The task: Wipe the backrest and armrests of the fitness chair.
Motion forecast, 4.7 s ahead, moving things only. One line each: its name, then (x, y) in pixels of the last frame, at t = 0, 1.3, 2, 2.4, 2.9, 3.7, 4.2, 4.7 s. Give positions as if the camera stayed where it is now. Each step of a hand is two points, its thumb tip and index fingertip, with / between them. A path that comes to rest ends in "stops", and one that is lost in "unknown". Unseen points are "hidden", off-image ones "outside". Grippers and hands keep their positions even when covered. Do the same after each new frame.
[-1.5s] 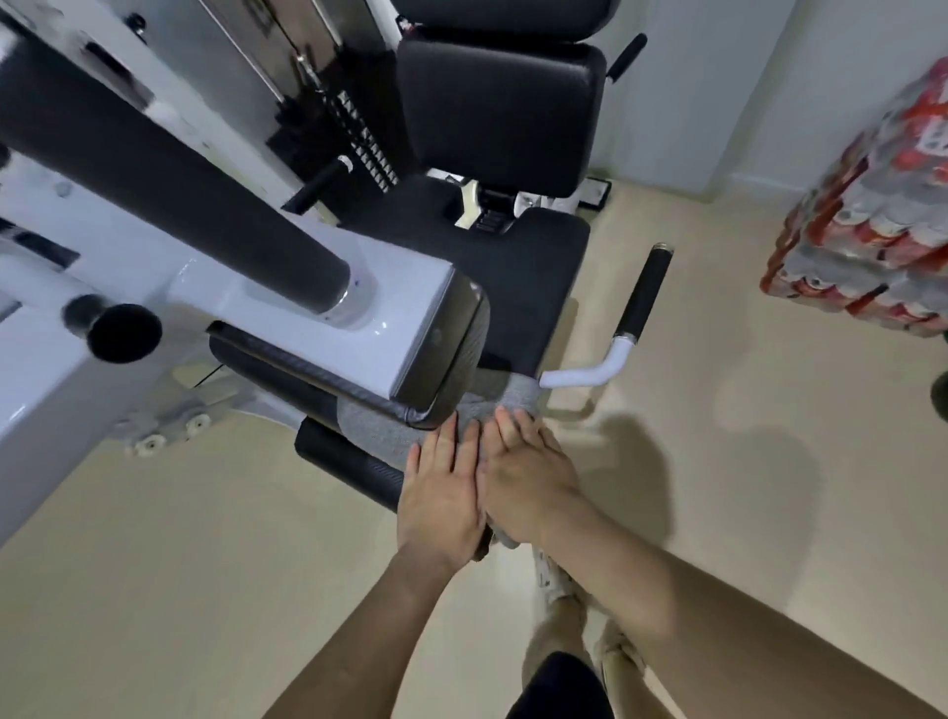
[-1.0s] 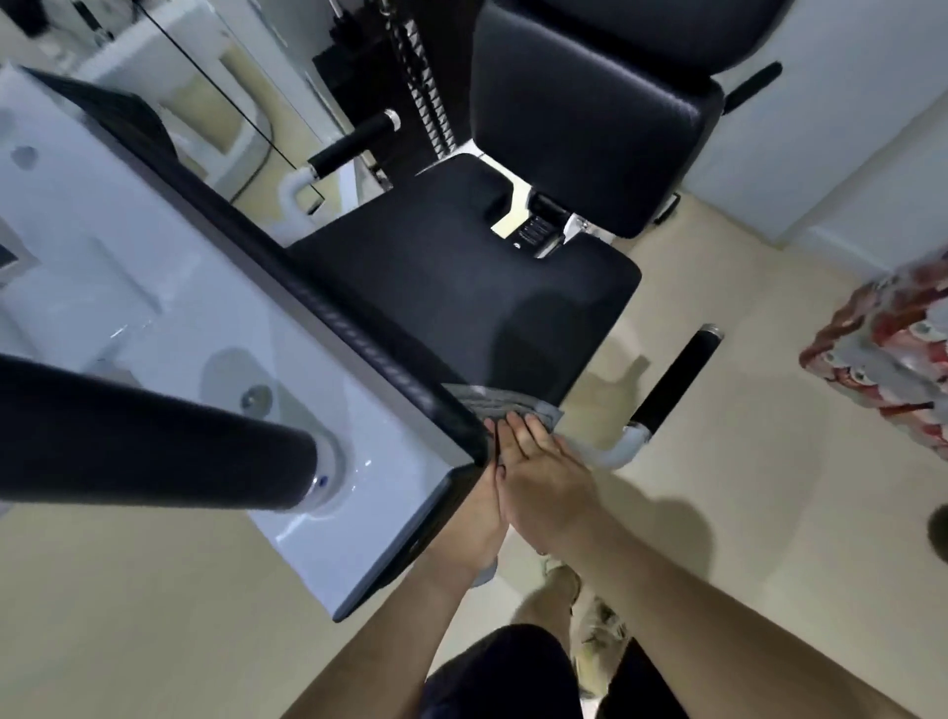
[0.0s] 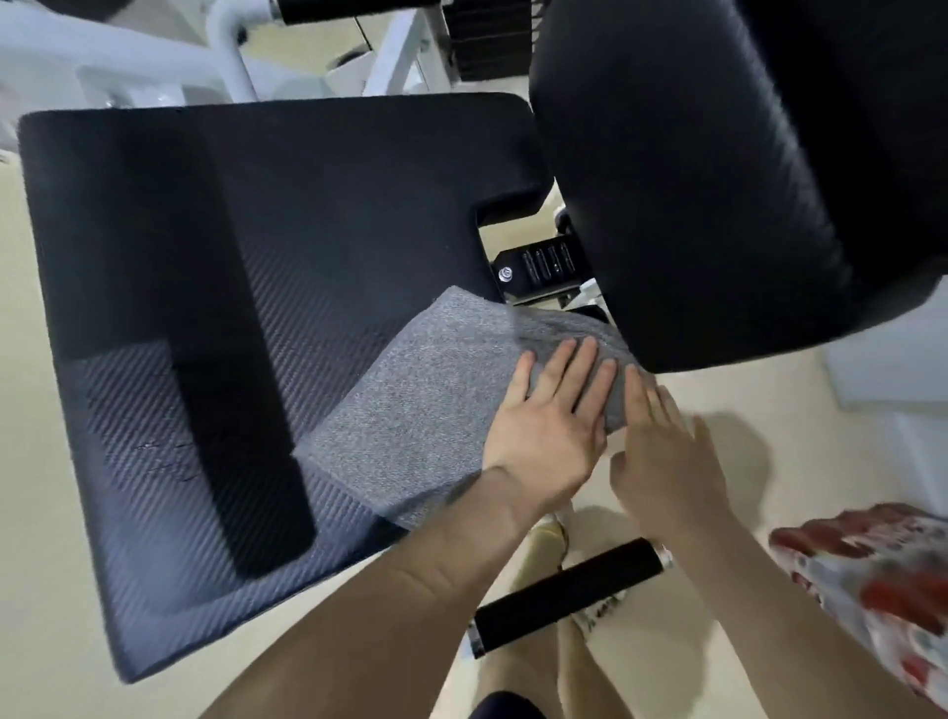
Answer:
grey cleaning cloth: (452, 400) (454, 316) (463, 200) (457, 198) (457, 173) (392, 167) (391, 296) (374, 347)
left hand: (601, 413)/(603, 355) (430, 294)/(405, 246) (419, 86)/(408, 119) (454, 79)/(434, 110) (449, 117)/(437, 94) (371, 137)/(317, 103) (361, 318)/(311, 280) (334, 357)/(272, 327)
right hand: (622, 444)/(640, 368) (446, 255)/(457, 209) (461, 74)/(467, 109) (487, 79)/(509, 81) (480, 128)/(535, 102) (397, 141)/(409, 91) (386, 315)/(398, 256) (362, 354)/(348, 291)

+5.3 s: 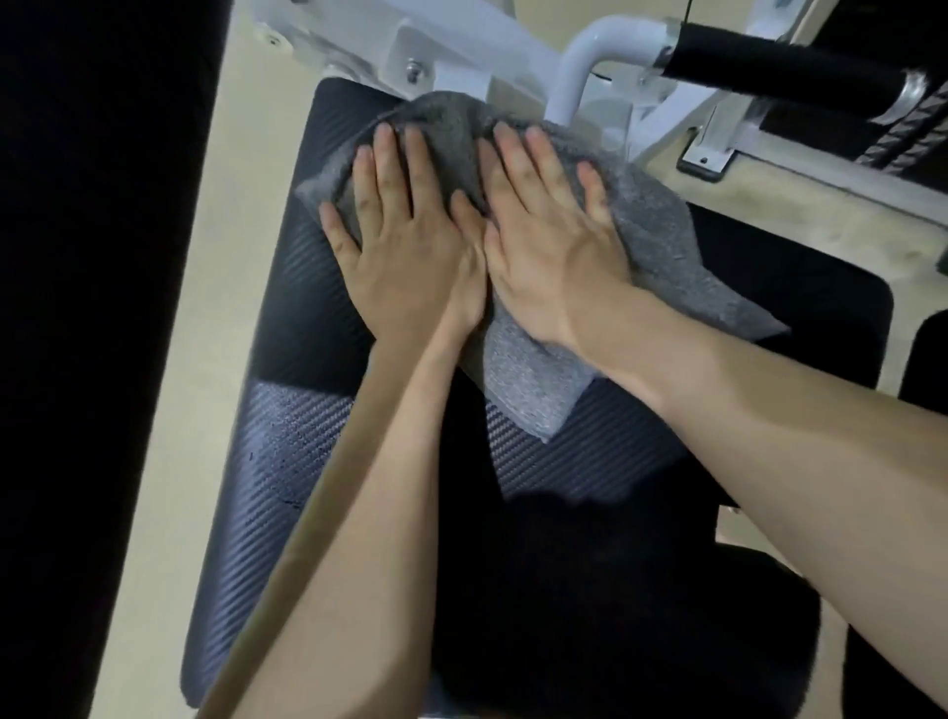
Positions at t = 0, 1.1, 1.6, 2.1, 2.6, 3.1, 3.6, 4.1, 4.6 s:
grey cleaning cloth: (526, 252) (502, 490) (619, 592) (491, 591) (487, 629) outside outside (240, 650) (238, 560)
left hand: (452, 201)/(405, 134) (416, 607)/(350, 559) (579, 599)/(548, 521) (329, 662)/(315, 575) outside/(476, 644) outside (174, 714)/(194, 683) (193, 617)/(226, 548) (209, 537)/(272, 520)
right hand: (492, 214)/(494, 135) (452, 619)/(417, 555) (644, 658)/(632, 574) (412, 661)/(402, 580) outside/(468, 717) outside outside/(224, 691) (211, 644)/(191, 589) (233, 521)/(210, 466)

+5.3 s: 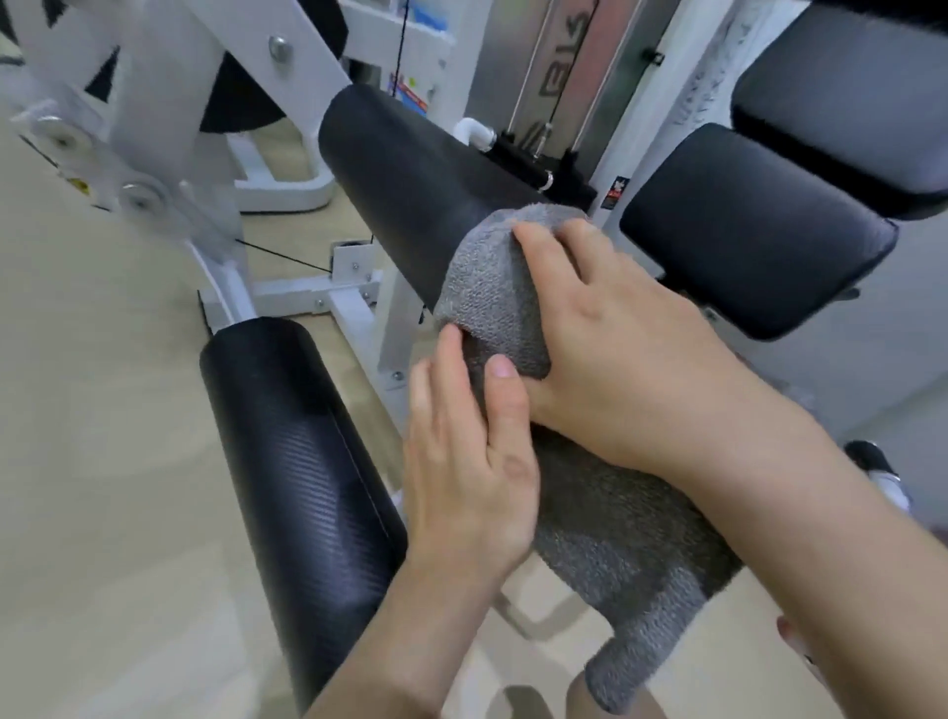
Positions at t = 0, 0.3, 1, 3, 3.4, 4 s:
grey cleaning cloth: (570, 452) (572, 445) (548, 369) hidden (605, 434) (727, 488)
left hand: (509, 364)/(463, 305) (479, 312)/(455, 276) (530, 381)/(581, 254) unknown
right hand: (479, 357)/(526, 211) (482, 365)/(542, 263) (504, 415)/(609, 332) unknown

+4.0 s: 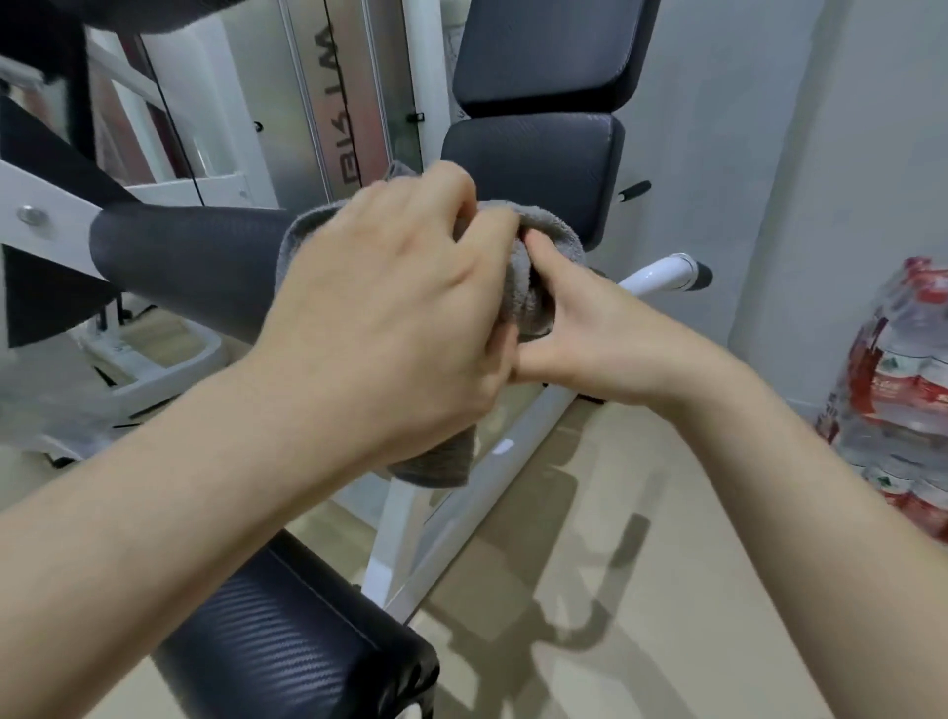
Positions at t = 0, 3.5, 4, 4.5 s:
grey cleaning cloth: (467, 297) (440, 270) (372, 258) (197, 232)
left hand: (487, 313)/(467, 242) (384, 342)/(330, 212) (250, 327)/(198, 223) (178, 306)/(105, 203)
right hand: (468, 360)/(484, 256) (355, 303)/(354, 192) unknown

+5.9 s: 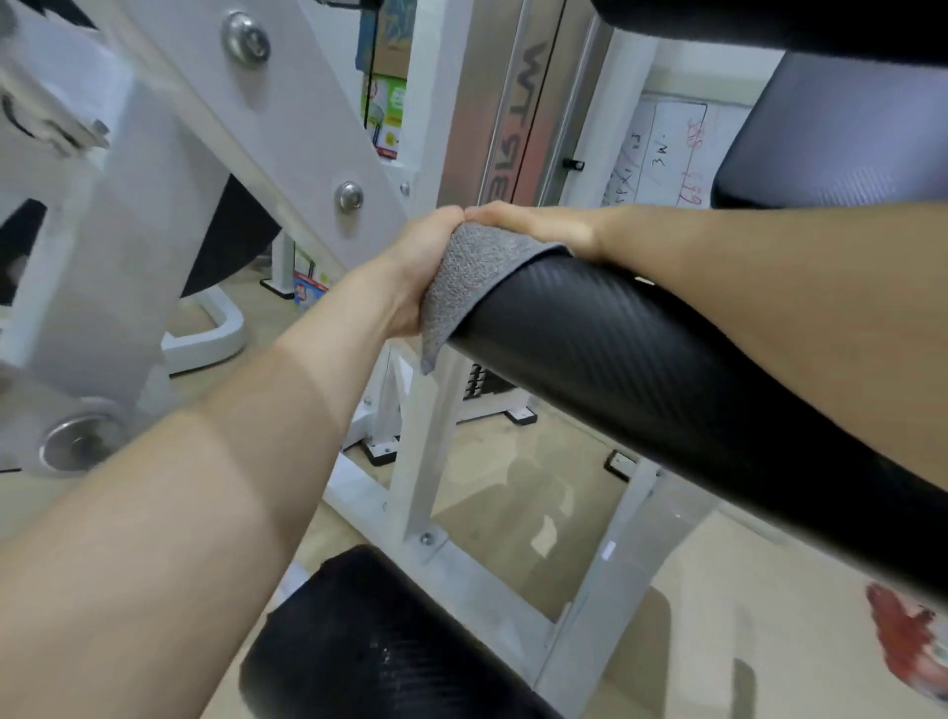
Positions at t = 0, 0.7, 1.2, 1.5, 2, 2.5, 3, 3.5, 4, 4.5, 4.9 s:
grey cleaning cloth: (474, 267) (506, 366) (585, 345) (825, 457) outside outside outside outside (896, 435) (848, 441) (853, 427)
left hand: (487, 217)/(499, 242) (458, 378)/(487, 327) (630, 454)/(636, 414) (795, 617)/(901, 645) outside outside outside outside outside/(885, 422) (868, 432)/(825, 422) (871, 410)/(806, 392)
right hand: (464, 212)/(464, 263) (530, 350)/(473, 272) (664, 437)/(597, 343) (905, 607)/(786, 507) outside outside outside outside (917, 443)/(867, 439) (840, 431)/(863, 423) (832, 406)/(819, 420)

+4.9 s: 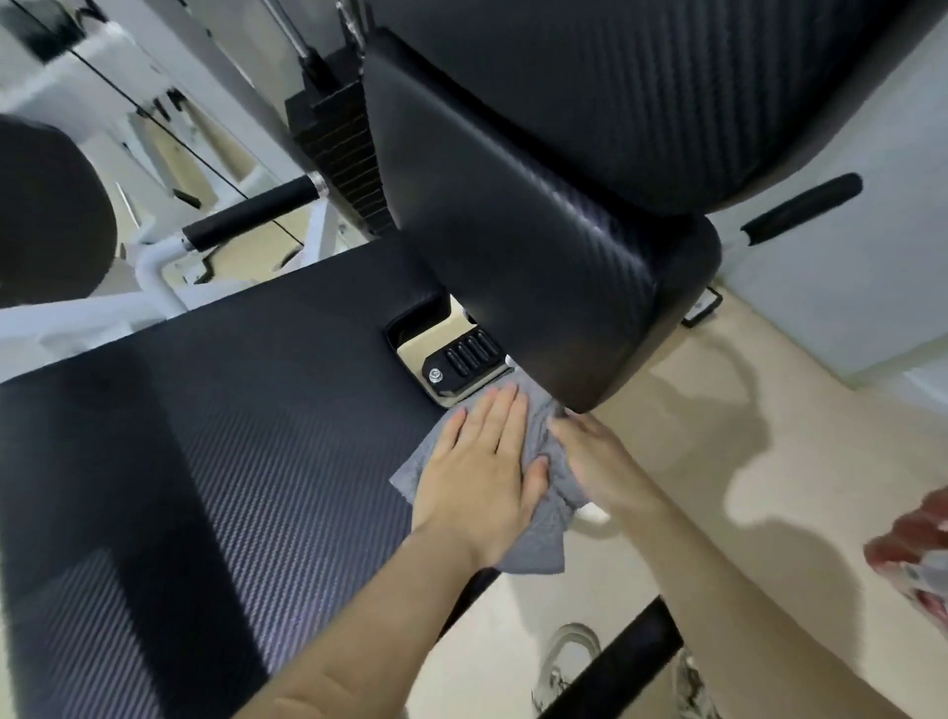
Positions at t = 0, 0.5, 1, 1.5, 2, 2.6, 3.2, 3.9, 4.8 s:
grey cleaning cloth: (504, 467) (474, 467) (392, 413) (399, 298) (401, 257) (403, 248) (315, 234) (365, 431) (170, 333)
left hand: (543, 453)/(524, 388) (452, 404)/(437, 424) (394, 354)/(373, 357) (415, 317)/(423, 307) (412, 283)/(422, 239) (372, 233)/(365, 256) (242, 285)/(250, 291) (403, 546)/(355, 523) (103, 556)/(138, 452)
right hand: (542, 417)/(529, 425) (473, 379)/(470, 401) (386, 353)/(378, 353) (419, 338)/(435, 315) (396, 274)/(422, 252) (365, 278)/(401, 236) (266, 261)/(273, 283) (399, 470)/(395, 479) (406, 318)/(365, 327)

